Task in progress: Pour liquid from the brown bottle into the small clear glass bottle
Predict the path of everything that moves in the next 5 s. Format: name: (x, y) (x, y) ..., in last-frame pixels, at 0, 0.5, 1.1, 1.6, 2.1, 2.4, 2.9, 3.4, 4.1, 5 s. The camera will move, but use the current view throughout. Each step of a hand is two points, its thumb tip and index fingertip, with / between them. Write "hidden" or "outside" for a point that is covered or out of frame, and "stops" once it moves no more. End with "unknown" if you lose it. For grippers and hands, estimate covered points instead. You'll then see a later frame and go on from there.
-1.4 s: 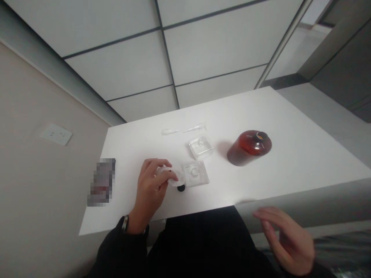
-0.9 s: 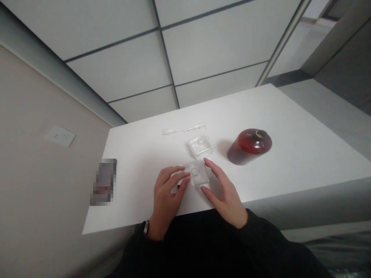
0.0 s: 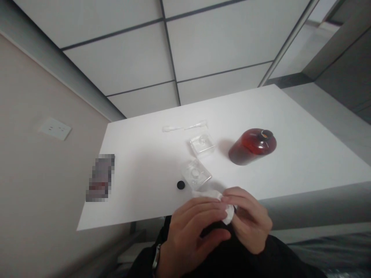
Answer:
small square clear glass bottle: (197, 174) (190, 175) (195, 175) (195, 176) (185, 160) (184, 154) (196, 145) (194, 146) (182, 151) (175, 151)
large brown bottle: (253, 146) (253, 146) (253, 146) (253, 146) (253, 146) (253, 146) (253, 146) (253, 146) (247, 148) (212, 154)
white tissue: (220, 204) (200, 175) (207, 186) (205, 172) (208, 169) (197, 173) (284, 171) (230, 122) stops
left hand: (223, 226)/(222, 211) (200, 185)/(180, 160) (198, 188)/(183, 160) (198, 188)/(184, 159) (185, 170)/(174, 146) (184, 163)/(174, 141) (200, 157)/(193, 127) (198, 157)/(198, 130) (183, 163)/(174, 138) (179, 161)/(170, 143)
right hand: (223, 201)/(221, 198) (206, 173)/(196, 165) (215, 189)/(202, 178) (210, 175)/(199, 166) (214, 171)/(209, 169) (197, 178)/(192, 175) (281, 171)/(277, 167) (234, 121)/(232, 121) (238, 161)/(244, 137) (203, 169)/(210, 142)

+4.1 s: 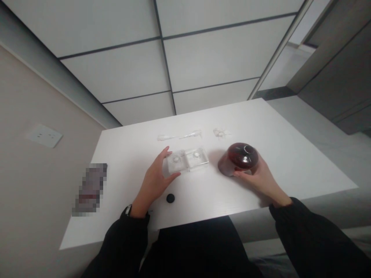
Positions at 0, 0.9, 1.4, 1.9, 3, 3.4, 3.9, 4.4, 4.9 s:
small square clear glass bottle: (176, 161) (170, 161) (167, 162) (155, 159) (156, 153) (155, 154) (153, 153) (147, 153) (148, 153)
large brown bottle: (238, 159) (205, 164) (199, 165) (188, 168) (222, 158) stops
white tissue: (221, 133) (221, 133) (221, 133) (221, 133) (221, 133) (230, 141) (191, 197) (160, 163) (178, 169)
left hand: (177, 173)/(168, 148) (173, 171)/(165, 153) (170, 172)/(160, 155) (160, 170)/(144, 145) (160, 162)/(147, 146) (159, 163)/(146, 148) (157, 163)/(143, 147) (153, 162)/(137, 147) (154, 162)/(138, 147)
right hand: (230, 172)/(235, 148) (197, 180)/(203, 153) (191, 182)/(197, 152) (182, 185)/(191, 154) (236, 143)/(229, 136) (237, 149)/(230, 147) (213, 218)/(189, 202) (178, 177)/(161, 166) (198, 189)/(179, 173)

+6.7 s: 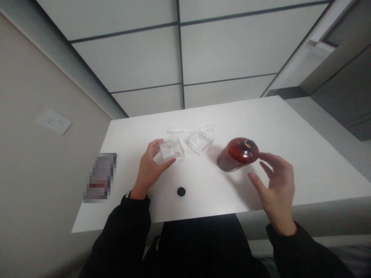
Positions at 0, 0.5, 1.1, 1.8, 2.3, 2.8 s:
small square clear glass bottle: (172, 150) (179, 151) (178, 151) (177, 148) (183, 148) (185, 148)
large brown bottle: (238, 154) (230, 157) (210, 163) (205, 163) stops
left hand: (175, 159)/(163, 142) (181, 160)/(172, 143) (182, 161)/(172, 143) (179, 159)/(170, 133) (181, 155)/(182, 132) (181, 154)/(186, 133)
right hand: (244, 172)/(262, 156) (216, 166)/(235, 144) (200, 179)/(211, 149) (197, 182)/(210, 150) (196, 185)/(208, 151) (195, 185)/(208, 151)

